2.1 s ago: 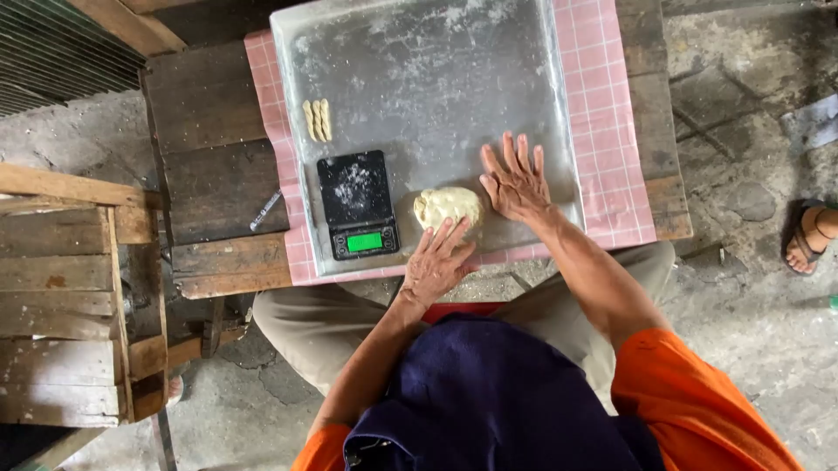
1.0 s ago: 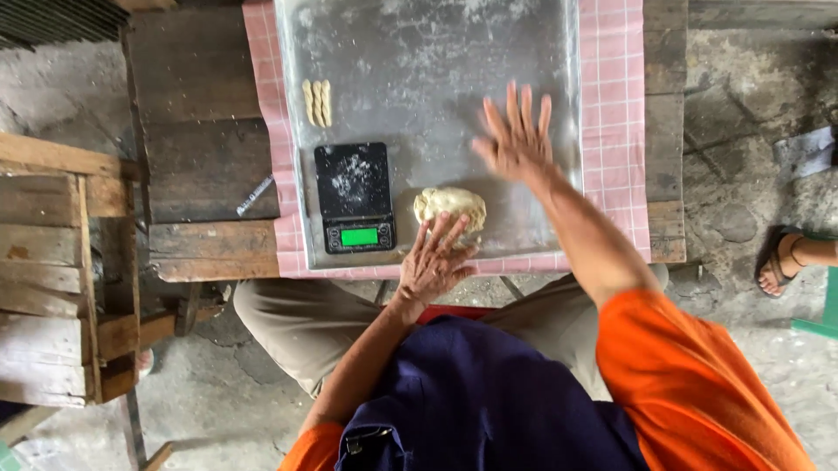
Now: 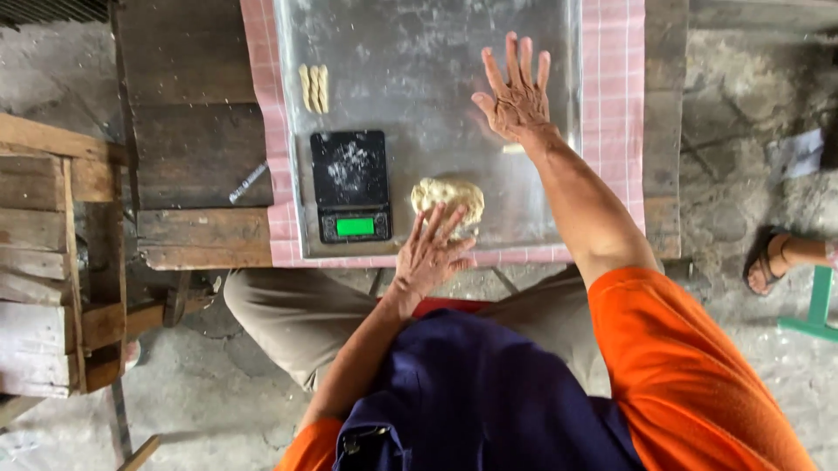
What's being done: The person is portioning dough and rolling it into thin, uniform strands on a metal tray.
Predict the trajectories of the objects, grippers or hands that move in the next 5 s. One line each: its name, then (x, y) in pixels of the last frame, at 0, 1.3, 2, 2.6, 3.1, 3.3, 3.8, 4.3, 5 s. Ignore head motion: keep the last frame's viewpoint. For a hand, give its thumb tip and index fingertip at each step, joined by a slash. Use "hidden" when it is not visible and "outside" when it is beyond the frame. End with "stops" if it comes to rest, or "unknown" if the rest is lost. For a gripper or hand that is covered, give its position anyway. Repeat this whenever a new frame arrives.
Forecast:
thin dough strand: (519, 148) hidden hidden hidden (527, 191) (526, 189) (524, 183) hidden hidden
left hand: (477, 265)/(474, 239) (477, 265)/(471, 240) (478, 268)/(471, 240) (460, 249)/(467, 246) (464, 259)/(476, 242) (470, 261)/(470, 247) (459, 261)/(477, 247) (463, 261)/(470, 252) (467, 265)/(467, 253)
right hand: (473, 94)/(487, 48) (481, 172)/(485, 129) (485, 167)/(496, 126) (489, 188)/(493, 138) (482, 137)/(489, 95) (486, 178)/(493, 137) (484, 130)/(492, 89) (481, 175)/(493, 127) (480, 191)/(484, 151)

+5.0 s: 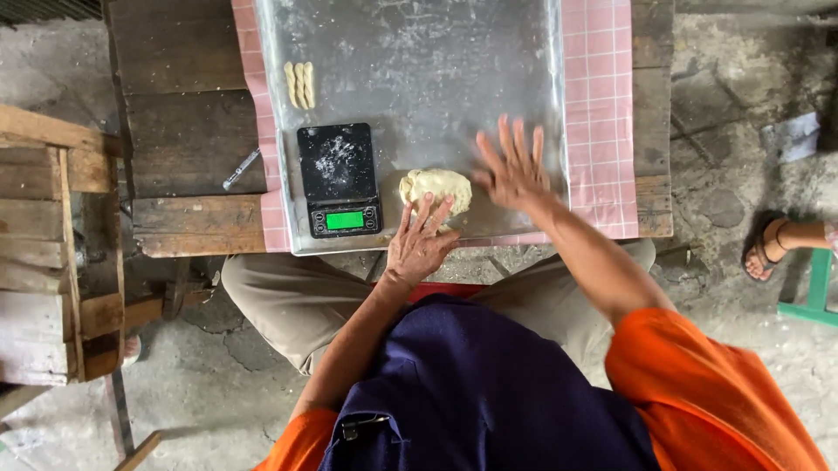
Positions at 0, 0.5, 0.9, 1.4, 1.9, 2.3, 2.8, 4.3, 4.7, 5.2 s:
right hand: (470, 169)/(472, 128) (472, 182)/(470, 138) (469, 106)/(477, 60) (469, 164)/(476, 123) (475, 140)/(483, 96) (479, 113)/(487, 74) (463, 177)/(463, 137) (456, 141)/(453, 104) (459, 131)/(466, 79) (468, 93)/(474, 51)

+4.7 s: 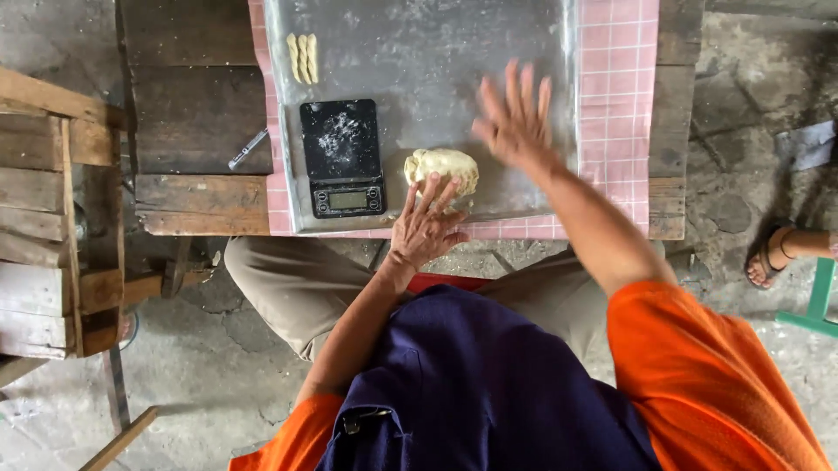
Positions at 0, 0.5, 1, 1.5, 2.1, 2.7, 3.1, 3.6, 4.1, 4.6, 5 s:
left hand: (471, 238)/(467, 213) (471, 237)/(469, 213) (471, 242)/(469, 216) (471, 243)/(476, 207) (468, 239)/(474, 209) (472, 237)/(473, 208) (473, 239)/(473, 208) (471, 236)/(472, 206) (455, 220)/(475, 203) (446, 240)/(467, 236) (457, 245)/(474, 234)
right hand: (475, 124)/(485, 70) (485, 85)/(494, 41) (479, 144)/(485, 101) (484, 149)/(492, 109) (474, 96)/(487, 51) (476, 71)/(480, 30) (477, 152)/(479, 115) (486, 102)/(498, 58) (486, 86)/(502, 45) (483, 128)/(498, 85) (477, 138)/(487, 84)

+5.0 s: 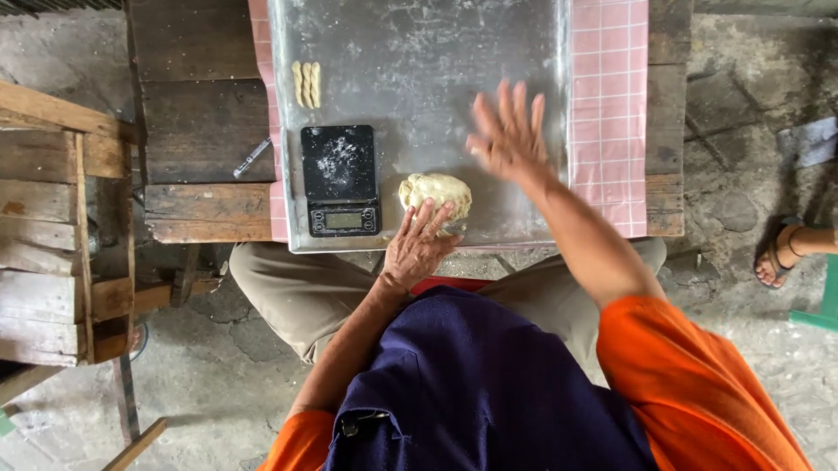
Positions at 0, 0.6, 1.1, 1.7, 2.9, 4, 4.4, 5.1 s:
thin dough strand: (510, 154) (509, 153) (513, 158) (506, 161) (504, 156) (503, 171) stops
left hand: (455, 246)/(471, 233) (459, 264)/(461, 247) (463, 254)/(460, 223) (461, 254)/(458, 217) (464, 253)/(461, 218) (462, 258)/(457, 219) (463, 258)/(456, 219) (453, 248)/(449, 218)
right hand: (470, 139)/(479, 88) (494, 91)/(505, 54) (565, 124)/(570, 100) (451, 142)/(454, 99) (472, 118)/(477, 76) (531, 171)/(541, 174) (543, 176)/(537, 176) (466, 222)/(465, 215)

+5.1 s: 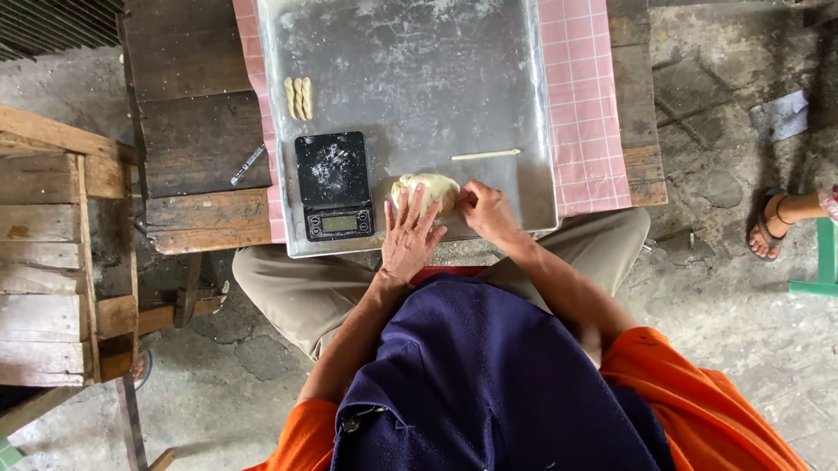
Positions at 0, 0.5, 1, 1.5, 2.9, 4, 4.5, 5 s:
thin dough strand: (486, 154) (482, 155) (486, 155) (464, 165) (448, 192) (437, 192) (433, 181) (428, 178)
left hand: (447, 228)/(440, 199) (447, 228)/(444, 202) (438, 201)/(433, 179) (459, 176)/(465, 167) (436, 195)/(439, 185) (421, 201)/(422, 189) (418, 195)/(418, 184) (411, 191)/(412, 184)
right hand: (457, 205)/(456, 198) (492, 162)/(491, 151) (490, 157)/(486, 154) (469, 156)/(465, 154) (456, 191)/(458, 181) (460, 189)/(453, 181) (451, 166)/(445, 165) (445, 162)/(445, 165)

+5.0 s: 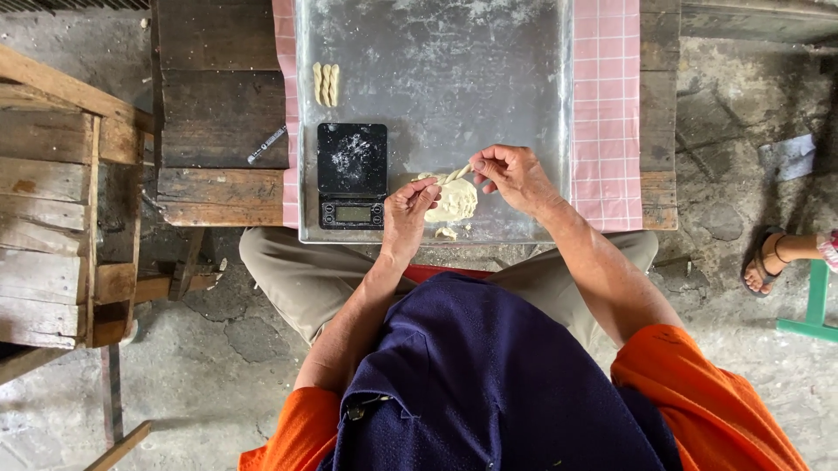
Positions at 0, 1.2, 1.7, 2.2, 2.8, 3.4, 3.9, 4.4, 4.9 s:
thin dough strand: (454, 175) (347, 82) (341, 83) (341, 81) (342, 82) (339, 80) (342, 87) stops
left hand: (435, 187)/(437, 180) (337, 107)/(341, 107) (338, 105)/(336, 114) (334, 101)/(330, 102) (331, 107)/(330, 105) (353, 102)/(332, 99) (360, 107)/(340, 107) (438, 211)/(432, 186) (445, 215)/(436, 183)
right hand: (474, 162)/(472, 164) (351, 64)/(351, 68) (332, 59)/(338, 65) (341, 61)/(341, 59) (344, 51)/(339, 45) (356, 62)/(346, 66) (362, 63)/(349, 55) (442, 164)/(442, 157) (471, 197)/(471, 182)

